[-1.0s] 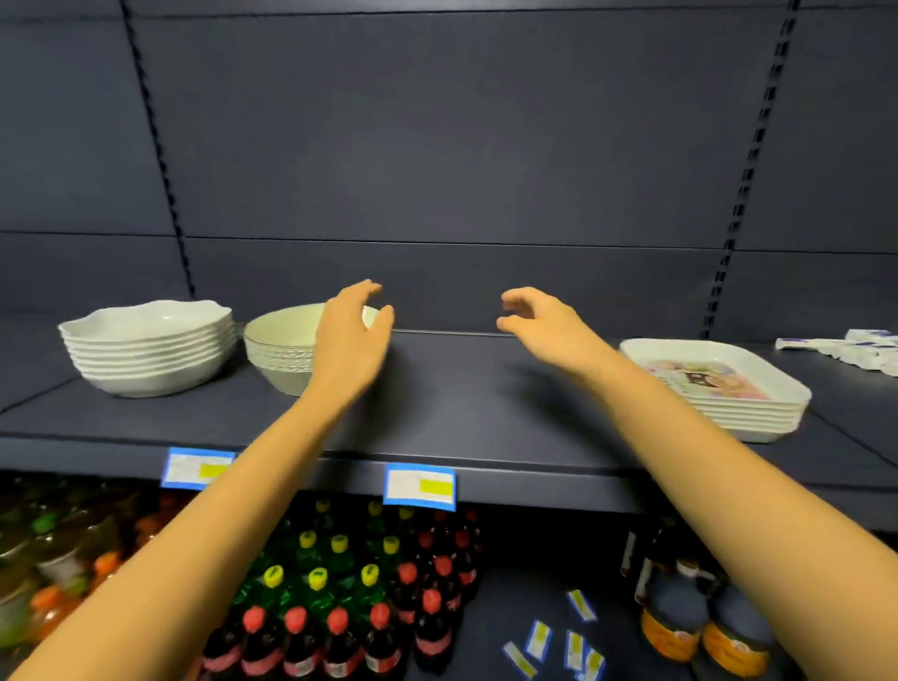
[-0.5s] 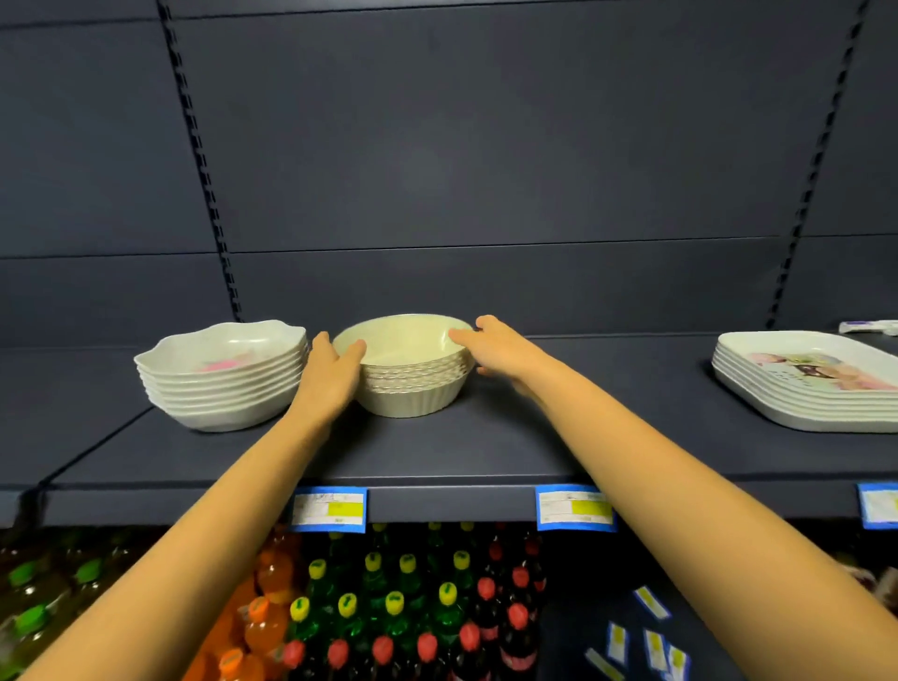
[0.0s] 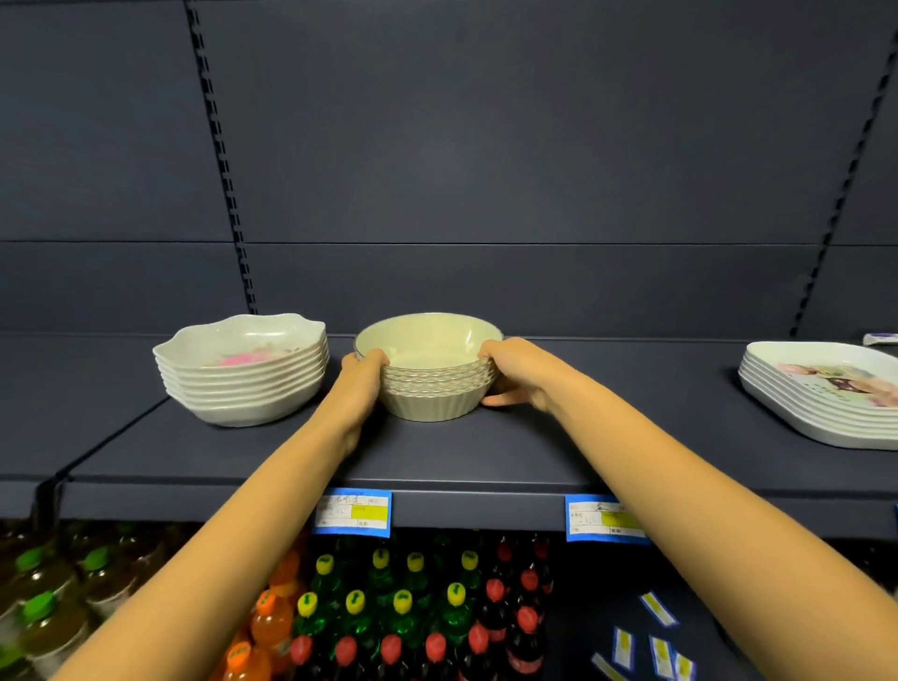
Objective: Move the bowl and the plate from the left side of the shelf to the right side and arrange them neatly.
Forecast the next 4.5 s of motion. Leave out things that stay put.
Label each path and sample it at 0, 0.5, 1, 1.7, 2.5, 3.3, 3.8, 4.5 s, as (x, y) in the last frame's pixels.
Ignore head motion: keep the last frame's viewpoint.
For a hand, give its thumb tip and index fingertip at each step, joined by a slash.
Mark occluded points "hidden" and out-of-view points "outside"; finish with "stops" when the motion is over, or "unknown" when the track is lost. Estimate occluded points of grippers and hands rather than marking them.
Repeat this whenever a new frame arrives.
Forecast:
stack of pale green ribbed bowls: (429, 365) (429, 368) (429, 368) (429, 368) (429, 368) (430, 365) (369, 381) (341, 382)
stack of white scalloped floral bowls: (243, 368) (243, 368) (233, 369) (509, 257) (619, 344) stops
left hand: (388, 356)/(381, 356) (225, 286)/(206, 259) (180, 366)/(204, 353) (456, 231)/(470, 229) (569, 335)/(579, 330) (371, 340)/(390, 339) (294, 359)/(322, 346) (615, 338)/(631, 340)
right hand: (481, 358)/(471, 360) (346, 292)/(354, 271) (295, 354)/(278, 354) (580, 252)/(572, 247) (666, 334)/(650, 338) (488, 351)/(472, 358) (423, 373)/(410, 370) (750, 336)/(720, 330)

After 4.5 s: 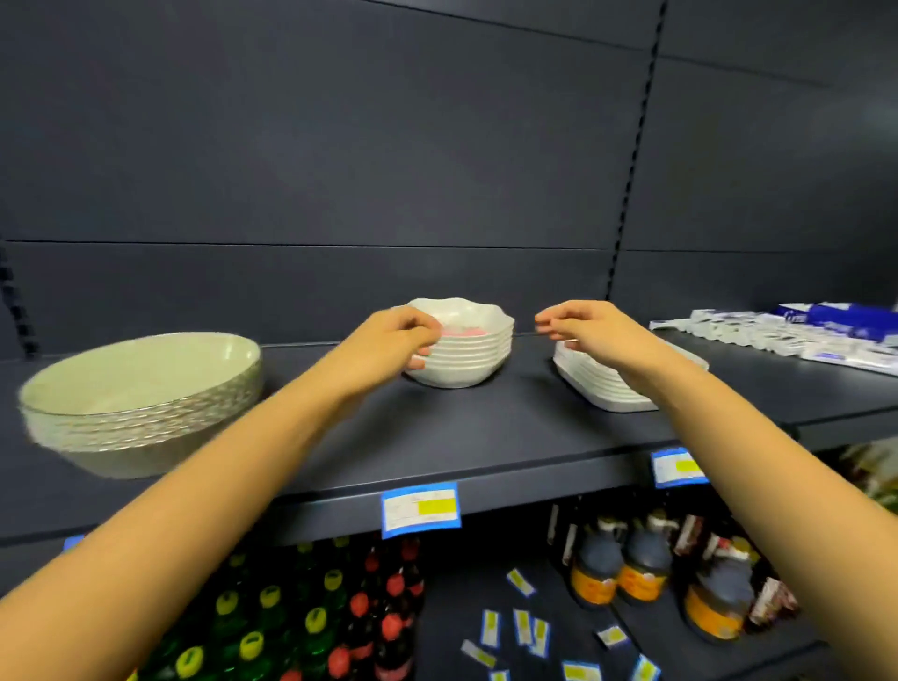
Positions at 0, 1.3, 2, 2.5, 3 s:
stack of white scalloped floral bowls: (457, 341) (457, 341) (457, 341) (457, 331) (534, 333)
stack of square cartoon plates: (624, 374) (494, 399) (400, 393) stops
left hand: (434, 331)/(447, 332) (433, 384)/(457, 401) (334, 389)/(349, 404) (408, 305)/(394, 317) (482, 319)/(489, 320)
right hand: (549, 323)/(529, 320) (559, 393)/(535, 406) (455, 376)/(439, 393) (499, 303)/(509, 302) (577, 328)/(568, 333)

